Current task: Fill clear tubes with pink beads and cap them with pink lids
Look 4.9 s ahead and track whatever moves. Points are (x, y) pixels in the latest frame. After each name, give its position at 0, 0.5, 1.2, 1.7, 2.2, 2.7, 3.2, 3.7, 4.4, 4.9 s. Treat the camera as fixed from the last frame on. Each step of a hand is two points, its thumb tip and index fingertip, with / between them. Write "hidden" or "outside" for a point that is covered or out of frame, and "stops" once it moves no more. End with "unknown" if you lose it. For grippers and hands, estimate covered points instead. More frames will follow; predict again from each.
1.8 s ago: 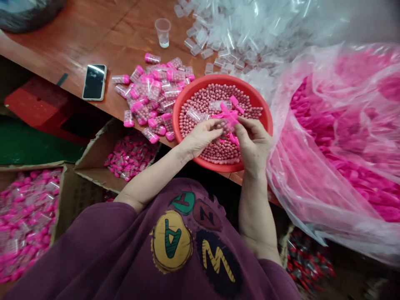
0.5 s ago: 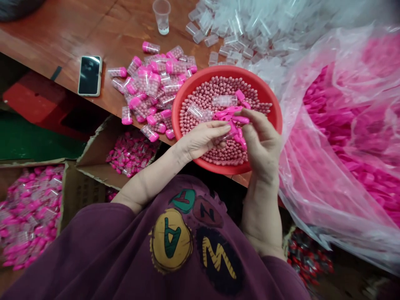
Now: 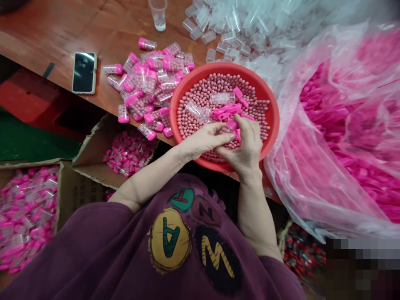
clear plastic tube: (226, 130) (224, 129) (153, 67) hidden hidden hidden hidden hidden hidden hidden
pink lid: (233, 125) (231, 125) (153, 62) hidden hidden hidden hidden hidden hidden hidden
clear plastic tube: (194, 109) (194, 109) (194, 109) (208, 114) (219, 121) (230, 128) (221, 128) (222, 137) (218, 122) (216, 119)
pink lid: hidden hidden hidden hidden hidden hidden hidden (241, 129) (238, 126) (234, 114)
left hand: (247, 134)/(232, 136) (235, 125)/(230, 135) (157, 72)/(152, 47) (218, 119)/(220, 108) (201, 130)/(206, 134) (228, 137)/(232, 134) (219, 131)/(233, 123) (219, 133)/(227, 136) (217, 118)/(223, 111) (212, 128)/(222, 109)
right hand: (219, 138)/(232, 112) (215, 137)/(225, 118) (209, 119)/(208, 110) (219, 108)/(217, 114) (223, 122)/(213, 116) (266, 98)/(257, 98) (229, 130)/(223, 122) (221, 144)/(229, 147) (238, 131)/(237, 126) (231, 113)/(230, 110)

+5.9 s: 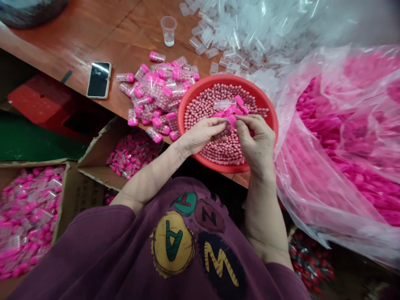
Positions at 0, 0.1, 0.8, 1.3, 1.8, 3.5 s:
left hand: (233, 123)/(231, 125) (233, 123)/(232, 126) (235, 125)/(230, 130) (224, 113)/(225, 128) (233, 122)/(232, 126) (206, 118)/(213, 122)
right hand: (236, 119)/(230, 117) (236, 120)/(229, 120) (236, 125)/(229, 119) (231, 129)/(225, 116) (239, 125)/(248, 114) (225, 138)/(220, 137)

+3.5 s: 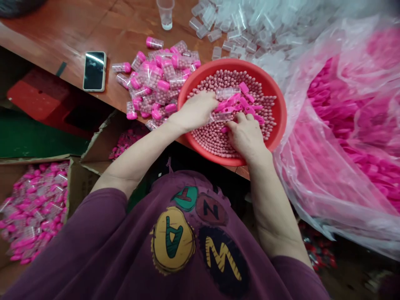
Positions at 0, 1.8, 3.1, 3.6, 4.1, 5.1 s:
clear plastic tube: (220, 117) (228, 124) (230, 123) (231, 121) (225, 122) (224, 121)
pink lid: hidden hidden (248, 116) (240, 114) (233, 117) (232, 115)
left hand: (208, 109)/(216, 114) (234, 119)/(239, 121) (234, 114)/(239, 116) (238, 117)/(242, 117) (238, 116)/(236, 120) (242, 116)/(236, 119)

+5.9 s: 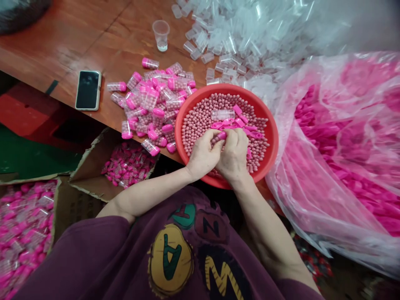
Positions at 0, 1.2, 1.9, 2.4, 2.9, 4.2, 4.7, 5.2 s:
clear plastic tube: hidden (202, 112) (217, 130) (231, 146) (226, 144) hidden hidden (223, 148)
left hand: (223, 141)/(224, 137) (198, 116)/(209, 114) (207, 148)/(213, 151) (228, 156)/(229, 152) (222, 154)/(231, 148) unknown
right hand: (219, 140)/(217, 133) (223, 114)/(225, 107) (229, 135)/(220, 123) (254, 143)/(248, 136) (232, 149)/(225, 134) (223, 158)/(232, 153) (218, 154)/(222, 149) (217, 151)/(222, 147)

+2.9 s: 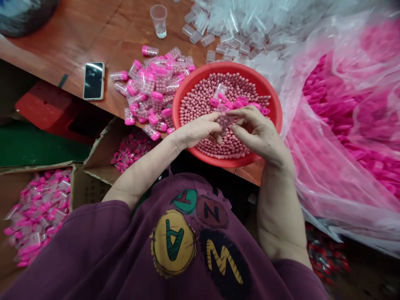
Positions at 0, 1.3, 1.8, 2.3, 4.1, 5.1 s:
clear plastic tube: (225, 122) hidden hidden (221, 126) (213, 117) (222, 115)
pink lid: hidden hidden hidden hidden (246, 117) (242, 102)
clear plastic tube: (220, 92) (220, 92) (220, 92) (220, 92) (237, 87) (214, 141)
right hand: (231, 127)/(225, 113) (220, 134)/(231, 131) (217, 132)/(222, 128) (215, 129)/(221, 126) (234, 103)/(238, 97) (240, 109)/(241, 95)

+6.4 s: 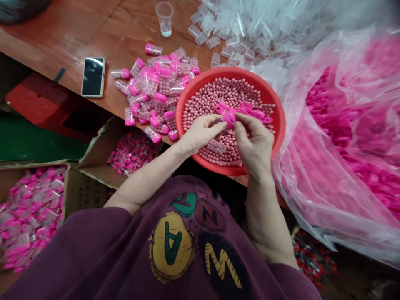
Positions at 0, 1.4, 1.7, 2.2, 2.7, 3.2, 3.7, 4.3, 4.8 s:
clear plastic tube: (221, 124) (173, 66) hidden hidden hidden hidden hidden hidden hidden
pink lid: (229, 119) (175, 61) hidden hidden hidden hidden hidden hidden hidden
clear plastic tube: (217, 148) (217, 148) (219, 147) (229, 140) (242, 131) (228, 122) (229, 120) (244, 131) (231, 124)
left hand: (236, 121)/(233, 126) (184, 64)/(182, 47) (215, 137)/(220, 141) (227, 144)/(225, 148) (233, 135)/(244, 132) (225, 140)/(228, 136) (226, 145)/(228, 136) (238, 137)/(241, 135) (231, 128)/(234, 125)
right hand: (233, 124)/(234, 112) (230, 121)/(226, 116) (227, 123)/(228, 113) (250, 111)/(251, 102) (262, 127)/(254, 119) (242, 129)/(235, 123) (251, 127)/(245, 124) (256, 129)/(251, 117) (253, 131)/(250, 126)

